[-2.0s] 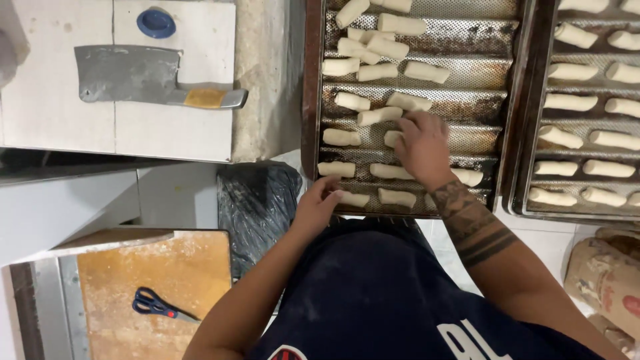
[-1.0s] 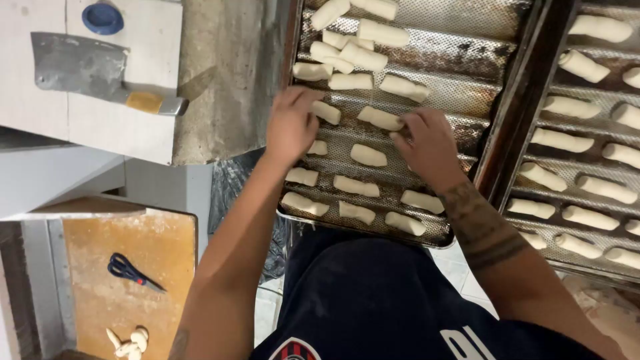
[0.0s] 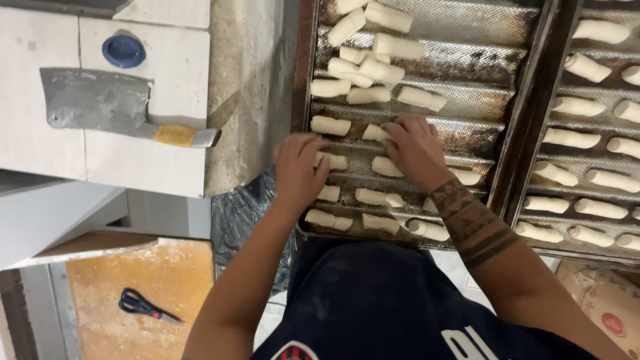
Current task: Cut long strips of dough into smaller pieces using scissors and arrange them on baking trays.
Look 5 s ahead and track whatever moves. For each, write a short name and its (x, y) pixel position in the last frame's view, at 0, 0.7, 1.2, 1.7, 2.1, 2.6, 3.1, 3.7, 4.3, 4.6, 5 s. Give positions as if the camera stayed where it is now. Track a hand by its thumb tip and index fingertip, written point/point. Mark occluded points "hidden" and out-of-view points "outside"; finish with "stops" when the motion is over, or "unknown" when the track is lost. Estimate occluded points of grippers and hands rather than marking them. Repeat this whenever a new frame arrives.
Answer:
small dough piece: (421, 98) (440, 141) stops
small dough piece: (368, 95) (368, 95) (362, 97) (424, 116) (433, 84) outside outside stops
small dough piece: (330, 88) (330, 88) (337, 90) (340, 92) (339, 100) (323, 187) (335, 104) outside outside stops
small dough piece: (350, 4) (350, 4) (350, 4) (350, 4) (350, 4) (350, 4) (350, 4) (350, 4) outside outside outside
small dough piece: (388, 17) (388, 17) (388, 17) (388, 17) (388, 17) (388, 17) (388, 17) (388, 17) (388, 17) (388, 17) (375, 13)
left hand: (326, 152)/(326, 142) (310, 181)/(312, 172) (327, 96)/(329, 77) (338, 105)/(332, 95) (336, 112)/(335, 92) (319, 194)/(326, 175) (333, 111)/(323, 91) (317, 165)/(314, 151) (298, 185)/(295, 175) (294, 199)/(293, 189) (305, 191)/(303, 180)
right hand: (388, 141)/(387, 124) (446, 154)/(452, 143) (373, 108)/(376, 92) (431, 126)/(438, 114) (443, 91)/(449, 83) outside (336, 91)/(324, 92) outside outside outside (374, 24)/(383, 8)

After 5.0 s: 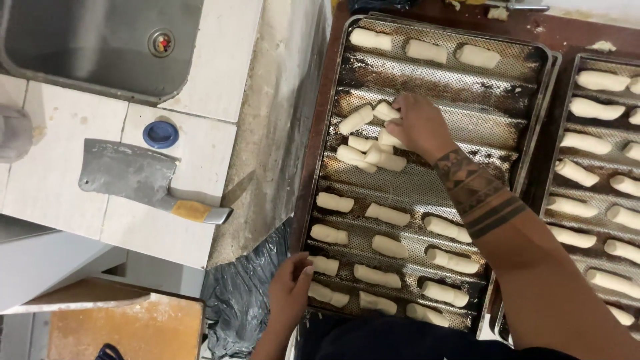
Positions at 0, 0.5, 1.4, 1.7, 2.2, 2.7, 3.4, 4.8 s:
small dough piece: (387, 111) (465, 138) (377, 79) (356, 75) (368, 77) stops
small dough piece: (356, 119) (356, 119) (356, 119) (356, 119) (374, 114) (355, 110) stops
small dough piece: (391, 139) (391, 139) (391, 139) (391, 139) hidden hidden (416, 110) (428, 87)
small dough piece: (385, 159) (385, 159) (385, 159) (385, 159) (385, 159) (385, 159) (385, 159) (395, 141)
small dough piece: (364, 144) (364, 144) (364, 144) (364, 144) (364, 144) (364, 144) (364, 144) (367, 187)
small dough piece: (355, 158) (355, 158) (355, 158) (355, 158) (355, 158) (355, 158) (355, 158) (355, 195)
left hand: (308, 268)/(308, 254) (338, 262)/(340, 252) (293, 321)/(292, 308) (275, 325)/(272, 311) (268, 310)/(268, 297) (271, 310)/(271, 296) (272, 308)/(273, 296) (355, 206)/(354, 181)
right hand: (385, 123)/(394, 110) (464, 145)/(471, 142) (376, 92)/(379, 75) (363, 86)/(363, 85) (367, 129)/(370, 122) (358, 115)/(364, 105) (420, 124)/(426, 115) (391, 156)/(403, 136)

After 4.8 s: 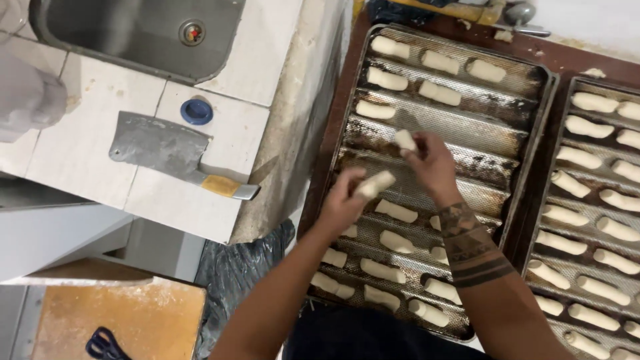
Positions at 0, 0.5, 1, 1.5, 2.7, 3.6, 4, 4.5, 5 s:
small dough piece: (405, 141) (366, 141) (366, 141) (366, 141) (366, 141) hidden hidden hidden hidden
small dough piece: (378, 182) (335, 197) (360, 176) (354, 167) (358, 171) hidden hidden hidden hidden
small dough piece: (366, 189) (319, 209) (313, 239) (328, 236) (495, 111) hidden hidden hidden hidden
left hand: (366, 199)/(366, 176) (326, 205)/(325, 200) (313, 229)/(321, 224) (328, 226)/(328, 216) (298, 334)/(291, 320) outside/(371, 359) outside outside outside
right hand: (401, 155)/(413, 137) (342, 183)/(349, 171) (350, 192)/(366, 172) (358, 183)/(364, 167) (490, 108)/(505, 120) outside outside outside outside

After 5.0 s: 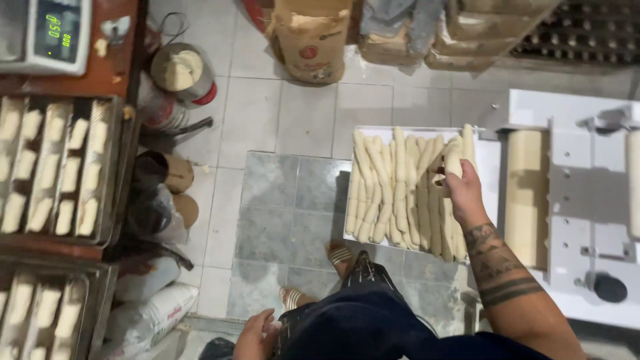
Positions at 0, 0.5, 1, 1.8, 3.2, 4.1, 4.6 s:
long dough strip: (453, 175) (229, 349) outside outside outside outside outside
left hand: (278, 320)/(273, 308) outside outside outside outside outside outside
right hand: (447, 179)/(444, 167) (275, 334)/(261, 342) outside outside outside outside outside

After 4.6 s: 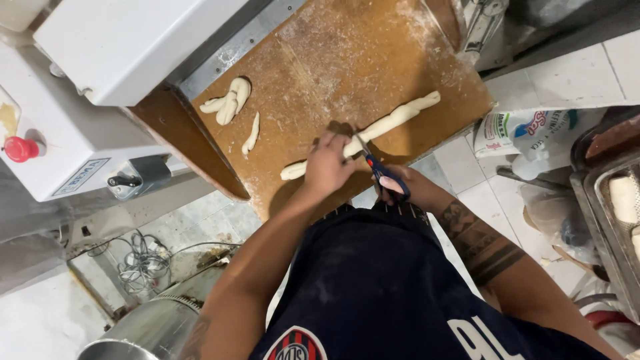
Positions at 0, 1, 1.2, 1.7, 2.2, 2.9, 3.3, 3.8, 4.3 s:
blue-handled scissors: (375, 166) (415, 82) (396, 50) (392, 44) (388, 42) (416, 132) (407, 73) (420, 62) (420, 62)
long dough strip: (390, 121) (403, 111) (403, 111) (403, 111) (410, 108) (385, 109) (300, 135) (305, 167) hidden
small dough piece: (294, 171) (294, 171) (294, 171) (294, 171) (294, 171) (294, 171) (294, 171) (297, 177) (283, 164)
small dough piece: hidden (323, 148) (280, 157) (279, 147) (270, 153) (270, 153) (270, 153) (270, 153) (278, 143)
small dough piece: hidden (326, 145) (326, 145) (326, 145) (326, 145) (326, 145) (326, 145) (318, 147) (471, 220)
left hand: (350, 160)/(347, 142) (331, 156)/(321, 139) (294, 159)/(287, 155) (290, 156)/(274, 130) (404, 127)/(399, 102) (380, 123)/(377, 105) (303, 146)/(298, 129) (305, 183)/(299, 161) (281, 164)/(279, 154)
right hand: (380, 180)/(377, 183) (422, 115)/(420, 84) (415, 73)/(419, 49) (437, 80)/(433, 67) (413, 57)/(418, 43) (422, 144)/(414, 153) (413, 101)/(422, 73) (326, 156)/(327, 137) (465, 225)/(466, 211)

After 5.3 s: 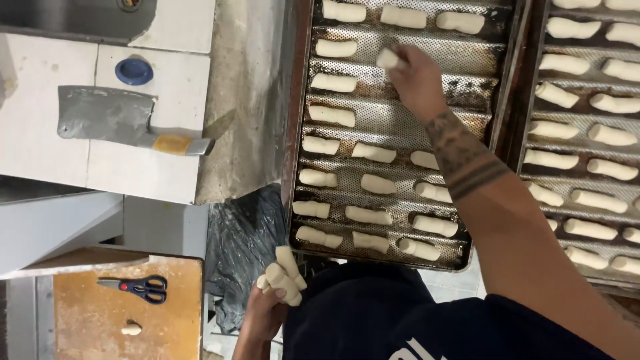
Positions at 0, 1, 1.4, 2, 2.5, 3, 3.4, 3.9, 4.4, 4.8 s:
small dough piece: (272, 284) (311, 208) (315, 219) (312, 204) (316, 207) (311, 209) (355, 196) (449, 89) (452, 98) hidden
small dough piece: (282, 282) (329, 210) (332, 221) (330, 205) (386, 143) (392, 84) (399, 89) (399, 89) (399, 89) hidden
twisted dough piece: (290, 266) (338, 191) (429, 98) (442, 55) (442, 55) (442, 55) (442, 55) (442, 55) (442, 55) hidden
left hand: (283, 290)/(284, 275) (332, 218)/(331, 194) (339, 228)/(341, 210) (331, 209)/(325, 201) (327, 209)/(329, 202) (320, 214)/(318, 199) (340, 199)/(341, 180) (297, 242)/(301, 230) (288, 262)/(291, 248) (323, 296)/(327, 287)
right hand: (388, 71)/(392, 54) (342, 201)/(335, 178) (418, 106)/(431, 96) (398, 104)/(408, 87) (372, 156)/(385, 135) (393, 102)/(401, 84) (365, 182)/(357, 197) (455, 99)/(458, 83) (439, 104)/(447, 88) (446, 350)/(431, 332)

